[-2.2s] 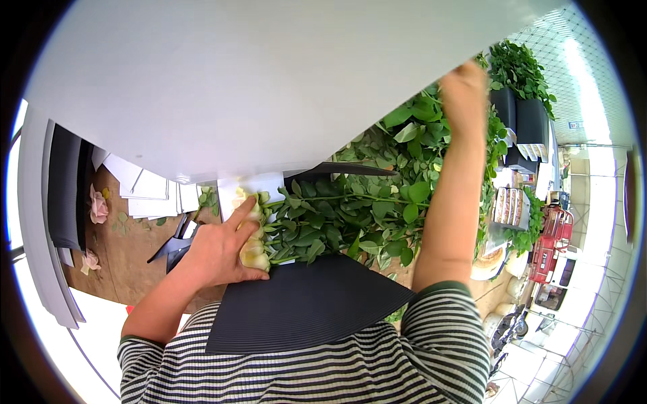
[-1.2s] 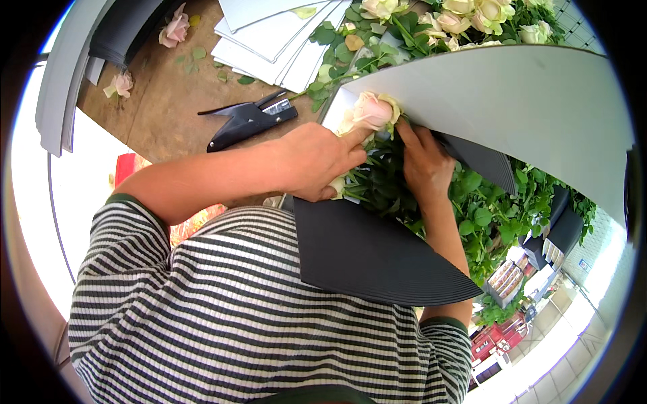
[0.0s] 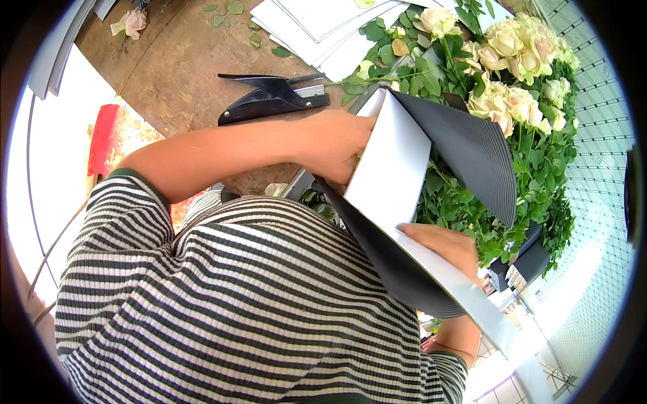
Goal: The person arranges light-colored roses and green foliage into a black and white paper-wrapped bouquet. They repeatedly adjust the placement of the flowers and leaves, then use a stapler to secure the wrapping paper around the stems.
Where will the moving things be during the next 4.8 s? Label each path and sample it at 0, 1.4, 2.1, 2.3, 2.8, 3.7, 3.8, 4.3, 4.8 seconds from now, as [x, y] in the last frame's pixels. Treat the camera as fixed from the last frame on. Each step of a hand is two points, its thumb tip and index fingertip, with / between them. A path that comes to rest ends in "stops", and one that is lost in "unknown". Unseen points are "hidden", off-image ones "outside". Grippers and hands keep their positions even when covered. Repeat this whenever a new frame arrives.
long white cardboard divider strip: [404, 207] [397, 285] stops
pale pink rose with leafy stem: hidden [586, 294] [358, 200] [356, 201] [358, 199] [360, 199] [359, 200] [360, 199] [352, 195]
pale pink rose with leafy stem: hidden hidden hidden hidden [591, 105] [374, 180] [369, 172] [375, 194] [368, 188]
left hand: [368, 174]/[386, 149] [349, 186]/[357, 181] [351, 207]/[362, 189] [348, 208]/[361, 190] [347, 206]/[369, 186] [349, 202]/[362, 188] [345, 204]/[364, 189] [352, 213]/[373, 178] [346, 211]/[364, 177]
right hand: [411, 255]/[410, 235] [589, 299]/[596, 291] [544, 208]/[551, 195] [501, 173]/[517, 158] [595, 291]/[597, 284] [396, 202]/[393, 184] [391, 192]/[388, 175] [382, 205]/[382, 187] [497, 162]/[511, 153]

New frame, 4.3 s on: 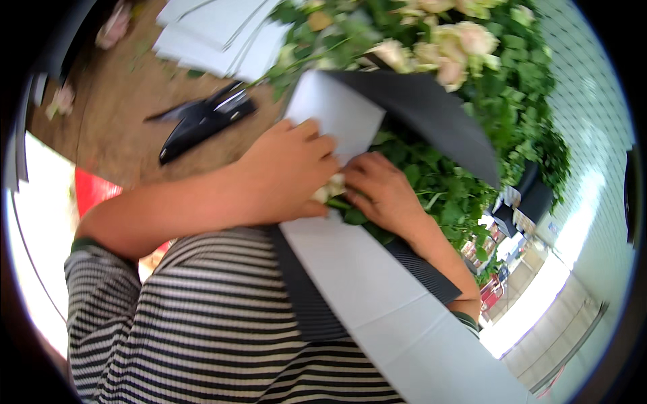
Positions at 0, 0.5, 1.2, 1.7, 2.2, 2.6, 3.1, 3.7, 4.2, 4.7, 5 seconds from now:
pale pink rose with leafy stem: [336, 184] [327, 180] [327, 180] [326, 170] [322, 167] [325, 174] [328, 184] [331, 180] [334, 177] [336, 181] hidden
pale pink rose with leafy stem: hidden [465, 39] [538, 65] [347, 114] [347, 123] [348, 133] [349, 148] [331, 142] [316, 137] [318, 145] hidden
pale pink rose with leafy stem: [390, 57] [390, 57] [390, 57] [390, 57] [390, 57] [390, 57] [371, 68] [398, 167] [352, 118] [344, 122] [334, 121]
left hand: [316, 211]/[327, 168] [310, 210]/[319, 169] [311, 209]/[322, 168] [312, 205]/[325, 171] [317, 207]/[333, 167] [314, 209]/[351, 163] [306, 205]/[337, 154] [309, 200]/[335, 152] [314, 203]/[332, 155] [312, 207]/[331, 157] [315, 203]/[344, 164]
right hand: [348, 192]/[342, 174] [470, 109]/[483, 95] [532, 147]/[532, 142] [434, 200]/[434, 195] [368, 148]/[369, 130] [358, 164]/[349, 149] [428, 144]/[434, 125] [460, 210]/[460, 197] [406, 182]/[417, 151] [371, 137]/[362, 112] [366, 149]/[353, 124]

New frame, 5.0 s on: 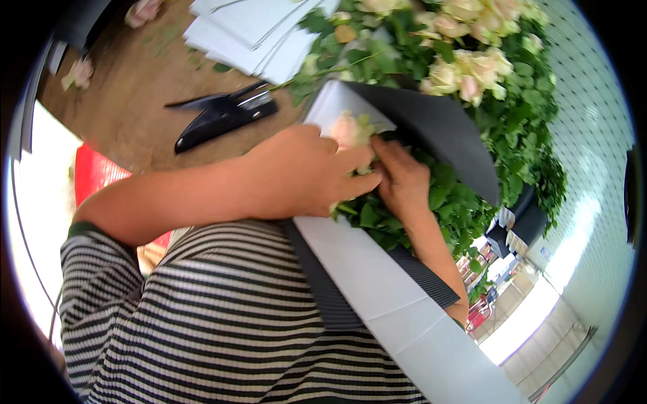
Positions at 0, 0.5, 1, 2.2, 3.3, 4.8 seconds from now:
long white cardboard divider strip: [374, 283] [374, 283] [374, 283] [374, 283] [458, 164] [519, 120]
pale pink rose with leafy stem: [327, 198] [324, 200] [325, 196] [340, 193] hidden hidden
pale pink rose with leafy stem: hidden hidden [599, 269] [363, 112] hidden hidden
left hand: [326, 207]/[358, 174] [317, 215]/[352, 163] [317, 207]/[353, 152] [328, 206]/[357, 154] [347, 220]/[377, 180] [399, 189]/[359, 177]
right hand: [377, 162]/[368, 137] [510, 127]/[519, 119] unknown

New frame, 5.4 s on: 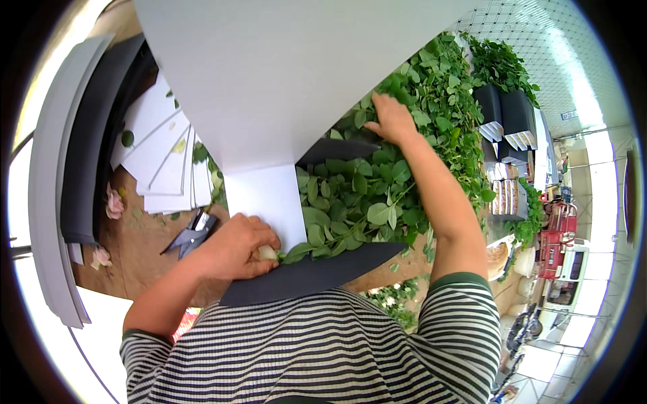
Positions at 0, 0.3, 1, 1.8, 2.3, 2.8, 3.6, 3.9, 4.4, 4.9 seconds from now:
pale pink rose with leafy stem: hidden [412, 72] [297, 206] [274, 236] [269, 235] [268, 234] [275, 244] [278, 243] stops
pair of cream roses: hidden hidden hidden hidden hidden [497, 46] [297, 180] [290, 182] [275, 191] [267, 187]
left hand: [274, 265]/[272, 250] [275, 265]/[274, 251] [274, 263]/[277, 250] [270, 257]/[265, 214] [267, 267]/[272, 232] [268, 264]/[271, 231] [275, 260]/[274, 232] [275, 261]/[271, 235] [268, 262]/[274, 232] [274, 263]/[276, 228]
right hand: [370, 119]/[375, 97] [430, 77]/[428, 66] [378, 220]/[362, 200] [308, 237]/[292, 233] [354, 130]/[360, 95] [488, 56]/[492, 47] [378, 187]/[359, 160] [360, 195]/[341, 163] [305, 201]/[291, 195] [305, 204]/[292, 194]

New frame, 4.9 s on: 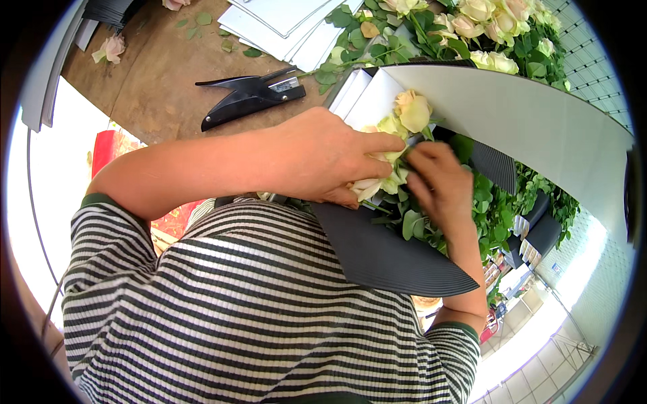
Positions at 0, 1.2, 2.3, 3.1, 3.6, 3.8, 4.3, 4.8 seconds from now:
long white cardboard divider strip: [500, 111] [500, 111] [500, 111] [524, 125] [384, 153] [408, 136] [380, 221] [371, 212]
pale pink rose with leafy stem: [372, 185] [354, 175] [374, 180] [381, 178] hidden hidden hidden hidden
pair of cream roses: [402, 121] [383, 132] [389, 121] hidden hidden hidden hidden hidden
left hand: [342, 197]/[378, 167] [337, 203]/[389, 136] [346, 197]/[379, 149] [354, 200]/[385, 147] [352, 120]/[373, 103] [374, 201]/[393, 188] [343, 202]/[356, 189] [341, 198]/[365, 188]
right hand: [414, 167]/[416, 149] [454, 118]/[456, 108] [429, 136]/[429, 117] [584, 231]/[588, 219] [410, 242]/[392, 223] [396, 233]/[379, 214] [473, 122]/[479, 117] [602, 246]/[610, 239]

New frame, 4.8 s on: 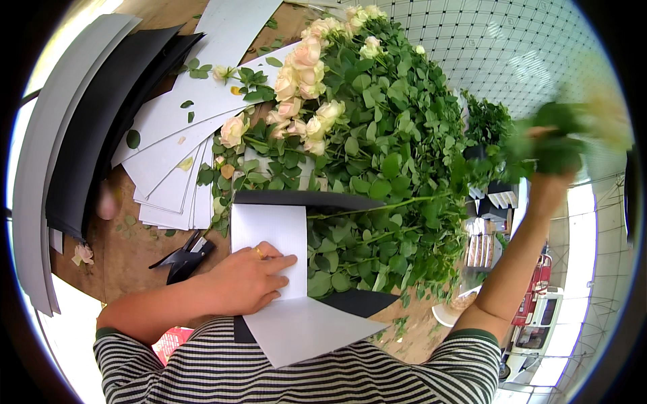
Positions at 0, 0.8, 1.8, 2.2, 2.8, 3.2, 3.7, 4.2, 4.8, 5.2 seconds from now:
long white cardboard divider strip: [288, 298] [295, 337] stops
pale pink rose with leafy stem: [602, 111] [282, 290] [277, 299] [274, 300] [276, 299] [278, 298] [274, 304] [273, 305] [258, 302] [247, 299]
small bunch of cream-pink roses: [322, 125] hidden [412, 95] [560, 118] [263, 261] [286, 240] [268, 243] [263, 244] [247, 250] [239, 271]
left hand: [272, 299]/[284, 284] [291, 273]/[289, 268] [282, 313]/[278, 296] [281, 312]/[280, 295] [282, 311]/[286, 288] [277, 305]/[279, 292] [270, 305]/[283, 293] [267, 297]/[282, 288] [270, 306]/[281, 289] [243, 271]/[246, 254]
right hand: [532, 144]/[534, 130] [349, 294]/[343, 284] [439, 140]/[445, 117] [529, 141]/[533, 126] [387, 239]/[365, 203] [359, 258]/[343, 218] [321, 277]/[301, 268] [321, 272]/[306, 263] [336, 254]/[314, 244] [340, 259]/[329, 253]

